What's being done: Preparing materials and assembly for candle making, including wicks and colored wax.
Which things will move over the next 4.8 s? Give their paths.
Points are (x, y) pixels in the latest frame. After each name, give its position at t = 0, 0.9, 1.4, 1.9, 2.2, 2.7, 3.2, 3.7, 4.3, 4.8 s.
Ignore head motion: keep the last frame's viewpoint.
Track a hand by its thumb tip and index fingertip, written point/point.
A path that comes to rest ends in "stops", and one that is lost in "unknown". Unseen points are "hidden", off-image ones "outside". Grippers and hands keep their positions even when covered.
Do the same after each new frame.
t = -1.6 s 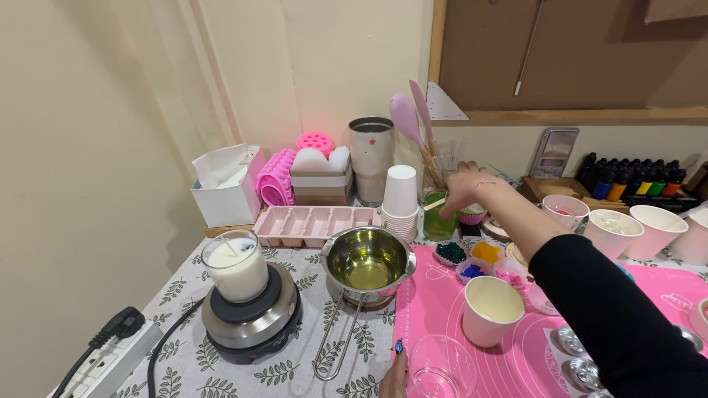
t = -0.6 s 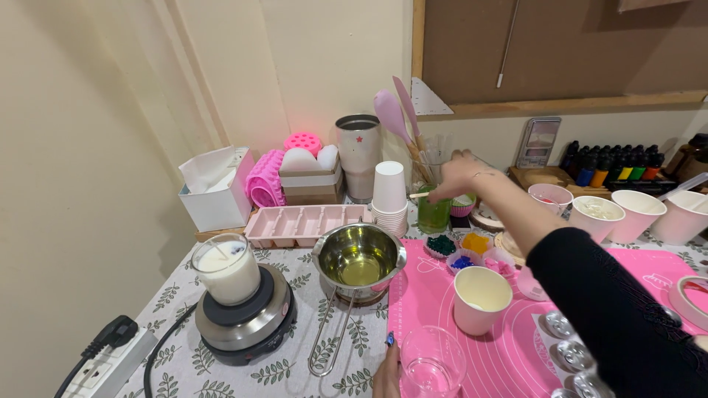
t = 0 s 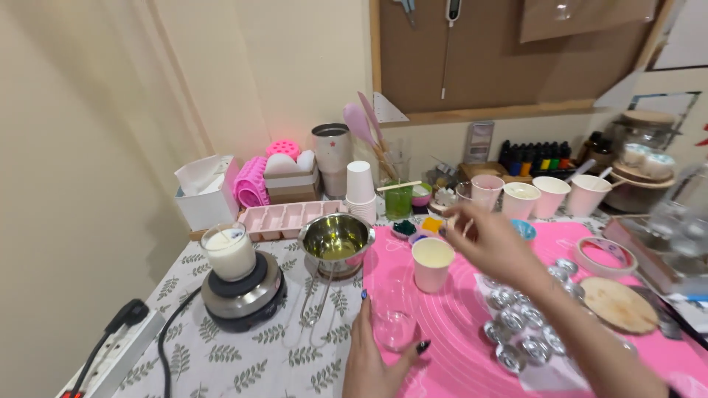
left hand: (420, 350)/(363, 296) (359, 321)/(365, 322) (363, 321)/(371, 327) (361, 320)/(369, 329) (363, 321)/(372, 331) (365, 321)/(373, 333) (368, 323)/(376, 332) (367, 326)/(374, 338) (376, 381)/(376, 381) (392, 228)/(384, 221)
right hand: (447, 230)/(447, 216) (444, 323)/(438, 318) (445, 314)/(436, 327) (444, 322)/(438, 317) (446, 326)/(440, 316) (449, 327)/(441, 320) (448, 329)/(442, 322) (445, 331)/(439, 323) (445, 349)/(443, 326) (474, 262)/(469, 249)

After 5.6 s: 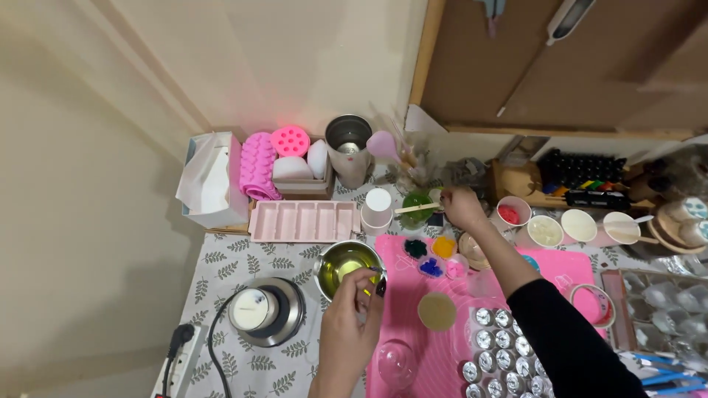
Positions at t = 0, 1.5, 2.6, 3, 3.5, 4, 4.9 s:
flat wooden wick-holder stick: (418, 208) (452, 285) (432, 347) stops
left hand: (379, 300)/(371, 277) (360, 325)/(346, 293) outside/(364, 330) (402, 379)/(353, 299) (399, 359)/(354, 279) (396, 351)/(357, 276) (393, 353)/(352, 281)
right hand: (444, 199)/(444, 196) (493, 303)/(487, 293) (474, 348)/(472, 333) (454, 231)/(454, 224) (430, 221)/(433, 201) (431, 211)/(431, 206) (432, 209)/(431, 205)

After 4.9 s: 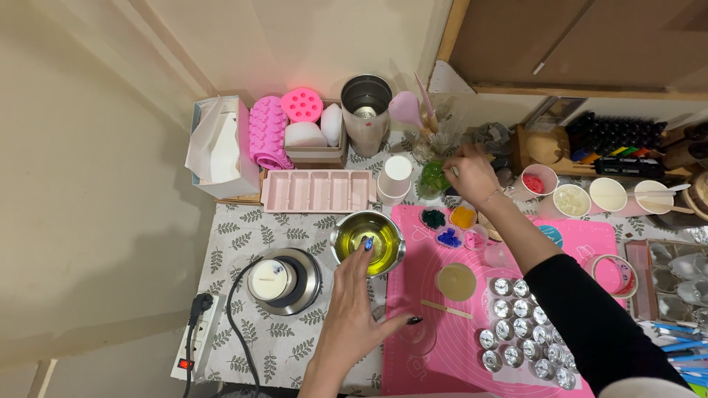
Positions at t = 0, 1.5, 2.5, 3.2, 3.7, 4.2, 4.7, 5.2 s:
left hand: (412, 319)/(368, 247) (412, 314)/(374, 253) (432, 341)/(435, 322) (463, 353)/(432, 311) (455, 359)/(424, 316) (452, 362)/(422, 316) (446, 366)/(416, 320) (427, 363)/(426, 365)
right hand: (447, 174)/(446, 170) (494, 222)/(490, 219) (539, 313)/(531, 295) (562, 336)/(550, 326) (559, 339)/(550, 323) (553, 345)/(543, 331) (560, 336)/(549, 322) (545, 332)/(533, 320)

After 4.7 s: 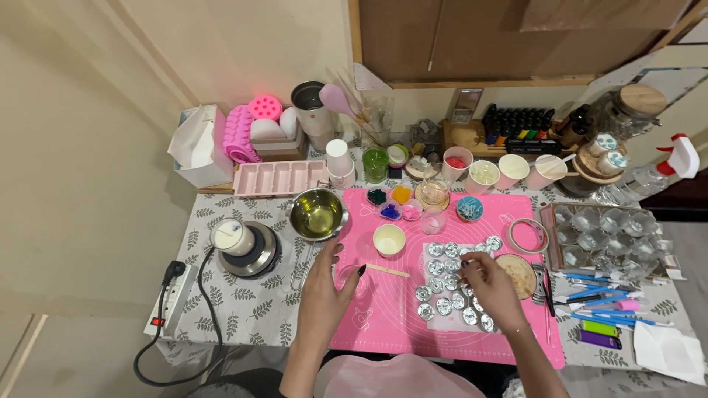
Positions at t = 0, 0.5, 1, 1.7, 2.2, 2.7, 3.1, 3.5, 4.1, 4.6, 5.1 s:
glass of green gel wax with wick: (375, 165) (375, 165) (375, 165) (375, 165) (375, 165) (375, 165) (375, 165) (375, 165) (380, 162) (379, 159) (382, 137)
left hand: (356, 270)/(333, 235) (342, 268)/(344, 275) (349, 286)/(345, 275) (356, 261)/(349, 245) (359, 253)/(350, 237) (340, 250)/(330, 233) (320, 242)/(312, 224) (306, 213)/(298, 196) (312, 201)/(301, 179) (310, 206)/(297, 181) (321, 204)/(308, 180)
right hand: (468, 267)/(463, 260) (455, 263)/(450, 259) (460, 263)/(454, 256) (638, 251)/(632, 229) (598, 257)/(598, 242) (614, 244)/(615, 219) (482, 197)/(487, 176) (385, 169)/(392, 140) (382, 175)/(384, 145) (378, 173)/(385, 144) (383, 150)/(389, 118)

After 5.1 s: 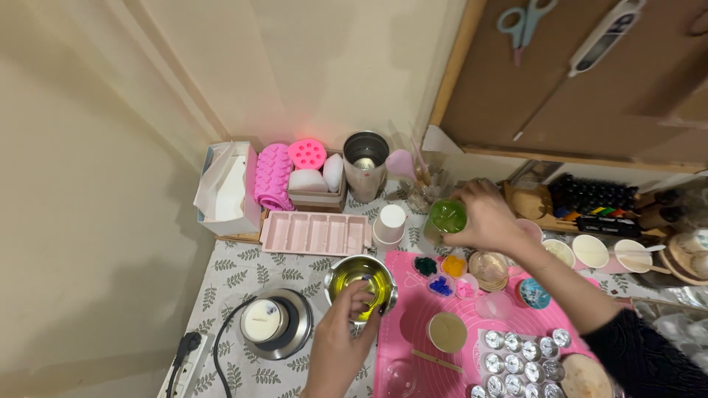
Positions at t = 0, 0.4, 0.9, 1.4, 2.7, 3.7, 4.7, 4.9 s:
glass of green gel wax with wick: (445, 220) (501, 214) (615, 258) outside hidden (620, 136) (502, 125) (503, 116)
left hand: (377, 315)/(363, 281) (425, 318)/(417, 280) (525, 335)/(485, 259) outside/(573, 301) outside outside/(551, 339) outside/(472, 323) outside/(469, 316)
right hand: (447, 238)/(455, 199) (523, 230)/(512, 167) (675, 276)/(609, 165) unknown

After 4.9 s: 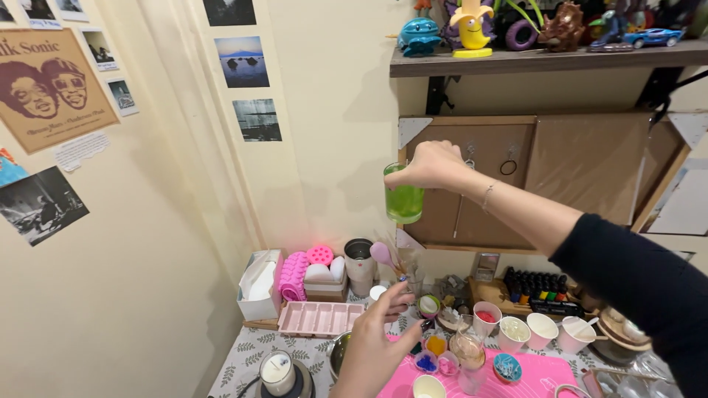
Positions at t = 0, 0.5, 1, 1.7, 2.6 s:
glass of green gel wax with wick: (404, 195) (415, 198) (443, 200) (465, 197) (419, 266)
left hand: (419, 327)/(402, 283) (416, 327)/(399, 286) (419, 325)/(404, 285) (417, 323)/(400, 285) (373, 316)/(360, 285)
right hand: (392, 186)/(424, 183) (422, 189)/(427, 167) (474, 187)/(428, 158) (496, 186)/(450, 160) (427, 273)/(423, 245)

